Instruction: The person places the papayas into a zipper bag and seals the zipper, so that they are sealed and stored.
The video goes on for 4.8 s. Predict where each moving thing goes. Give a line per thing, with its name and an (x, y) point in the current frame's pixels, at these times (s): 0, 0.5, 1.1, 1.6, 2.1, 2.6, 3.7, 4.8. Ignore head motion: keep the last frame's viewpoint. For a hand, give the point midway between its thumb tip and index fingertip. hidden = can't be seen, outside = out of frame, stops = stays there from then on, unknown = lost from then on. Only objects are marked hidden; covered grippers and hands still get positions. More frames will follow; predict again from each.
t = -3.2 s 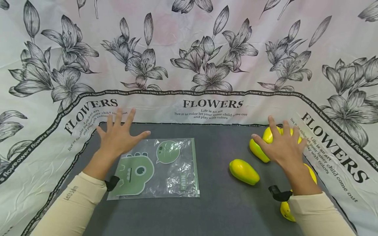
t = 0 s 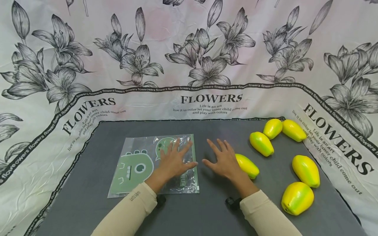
left hand: (197, 151) (200, 153) (203, 154) (202, 157) (199, 157) (194, 157) (193, 158) (192, 161)

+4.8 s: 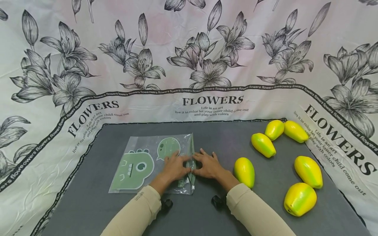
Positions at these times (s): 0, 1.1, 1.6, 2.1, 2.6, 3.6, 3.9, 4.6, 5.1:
clear zipper bag with green dinosaur print: (154, 163) (155, 162) (156, 160) (160, 155) (162, 151) (168, 150) (167, 151) (168, 159) (169, 161)
left hand: (194, 162) (192, 160) (189, 155) (186, 150) (183, 147) (178, 148) (179, 149) (184, 152) (187, 153)
right hand: (195, 162) (195, 161) (195, 160) (199, 156) (200, 153) (206, 151) (207, 151) (207, 152) (212, 151)

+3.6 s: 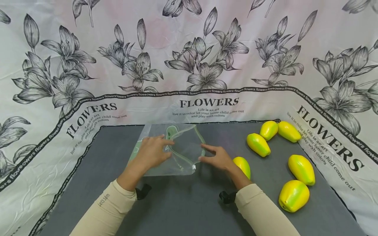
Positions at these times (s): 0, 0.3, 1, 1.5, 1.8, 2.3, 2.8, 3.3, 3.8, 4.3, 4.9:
clear zipper bag with green dinosaur print: (166, 150) (166, 151) (166, 158) (167, 161) stops
yellow-green papaya: (241, 170) (241, 170) (241, 170) (241, 170) (241, 170) (241, 170) (241, 172) (243, 161) (237, 151) (232, 149) (224, 145)
left hand: (176, 148) (177, 149) (182, 151) (185, 153) stops
right hand: (203, 151) (205, 151) (205, 152) (210, 151) (228, 145) (240, 151) (242, 158) (251, 149) (248, 143) (244, 142) (237, 142)

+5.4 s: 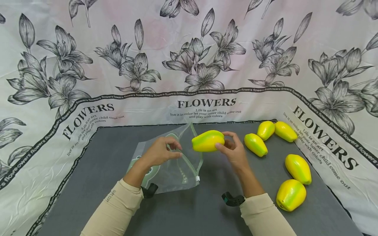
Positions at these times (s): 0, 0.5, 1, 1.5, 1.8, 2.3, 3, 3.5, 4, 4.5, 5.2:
yellow-green papaya: (208, 141) (195, 142) (192, 143) (178, 163) (176, 164) (176, 163) (175, 164) stops
left hand: (185, 153) (185, 151) (184, 148) (181, 147) (180, 146) (179, 145) stops
right hand: (222, 139) (209, 139) (202, 140) (199, 139) (202, 138) (210, 137) (233, 133) (245, 131) (259, 132) (264, 140) (262, 144)

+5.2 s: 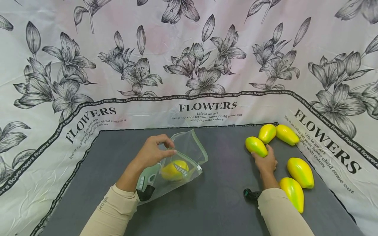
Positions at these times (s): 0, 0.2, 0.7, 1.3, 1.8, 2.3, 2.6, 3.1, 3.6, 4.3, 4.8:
yellow-green papaya: (256, 147) (256, 147) (256, 147) (252, 144) (247, 140) (235, 140) (225, 139) (209, 143) (199, 145) (193, 147) (178, 153)
right hand: (263, 148) (263, 148) (263, 146) (261, 143) (257, 140) (245, 138) (236, 138) (220, 141) (209, 143) (200, 144) (197, 146)

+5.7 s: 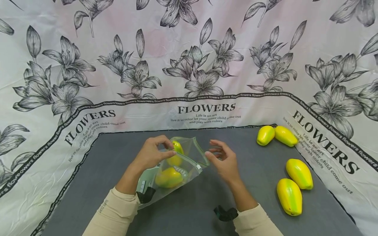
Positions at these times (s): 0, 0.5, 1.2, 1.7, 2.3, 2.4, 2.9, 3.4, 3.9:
yellow-green papaya: (289, 197) (289, 197) (289, 197) (289, 197) (289, 197) (289, 197) (288, 194) (288, 195) (281, 188)
right hand: (211, 147) (225, 149) (257, 153) (271, 160) (291, 174) (294, 177) (297, 189) (295, 191) (290, 184)

